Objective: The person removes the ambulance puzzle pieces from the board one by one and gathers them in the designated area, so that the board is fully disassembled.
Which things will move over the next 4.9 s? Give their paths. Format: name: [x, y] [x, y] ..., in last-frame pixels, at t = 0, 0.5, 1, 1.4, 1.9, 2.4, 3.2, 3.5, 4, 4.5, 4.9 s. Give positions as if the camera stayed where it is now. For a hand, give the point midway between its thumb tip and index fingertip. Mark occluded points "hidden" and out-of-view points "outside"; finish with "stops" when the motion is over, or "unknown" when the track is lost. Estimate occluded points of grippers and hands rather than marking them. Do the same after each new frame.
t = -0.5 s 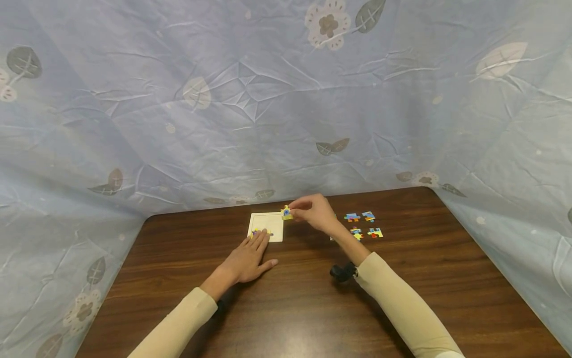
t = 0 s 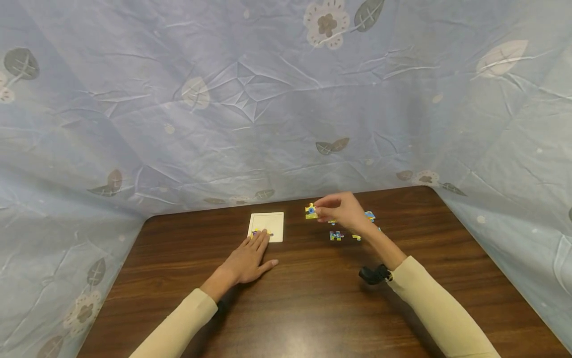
yellow corner puzzle piece with blue wheel: [311, 212] [345, 215] [370, 231] [380, 244] [383, 248] stops
right hand: [314, 208] [349, 213] [374, 228] [384, 240] [385, 243] [386, 244] [385, 246] [385, 237] [363, 206] [309, 208] [277, 220]

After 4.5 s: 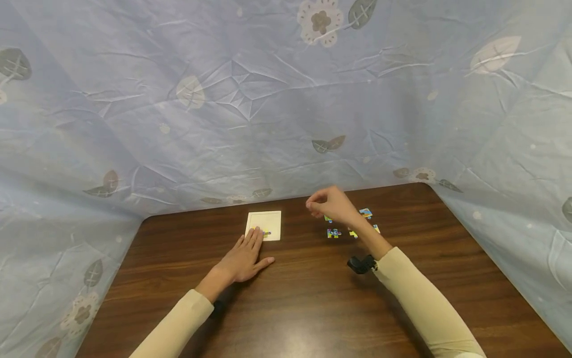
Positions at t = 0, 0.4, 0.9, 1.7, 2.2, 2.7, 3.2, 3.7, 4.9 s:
yellow and blue edge puzzle piece: [265, 234] [265, 234] [262, 234] [262, 235] [262, 235] [262, 233] [262, 233] [260, 229] [309, 217]
right hand: [306, 206] [274, 219] [264, 230] [263, 232] [264, 233] [265, 232] [265, 233] [265, 225] [312, 213]

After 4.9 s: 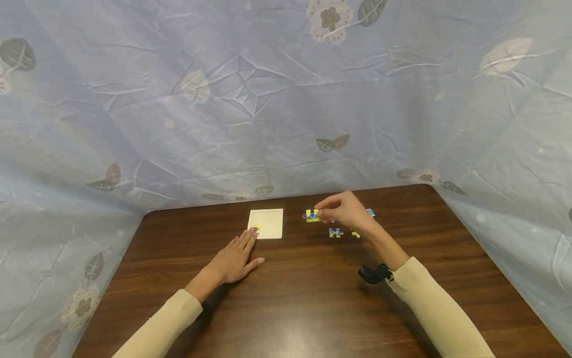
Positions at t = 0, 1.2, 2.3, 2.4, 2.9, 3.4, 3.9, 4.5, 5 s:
yellow and blue edge puzzle piece: [312, 216] [359, 242] [363, 250] stops
right hand: [315, 212] [361, 238] [364, 245] [364, 245] [363, 245] [363, 241] [334, 217] [286, 220] [265, 225]

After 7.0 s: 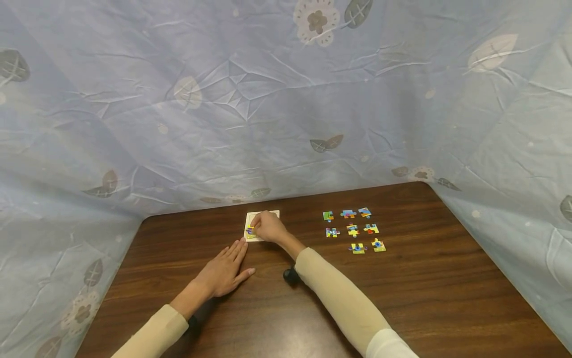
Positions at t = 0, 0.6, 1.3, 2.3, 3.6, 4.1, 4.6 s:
yellow corner puzzle piece with purple patch: [250, 232] [253, 221] [291, 213] [330, 236] [335, 247] stops
right hand: [254, 229] [256, 218] [293, 210] [333, 233] [336, 244] stops

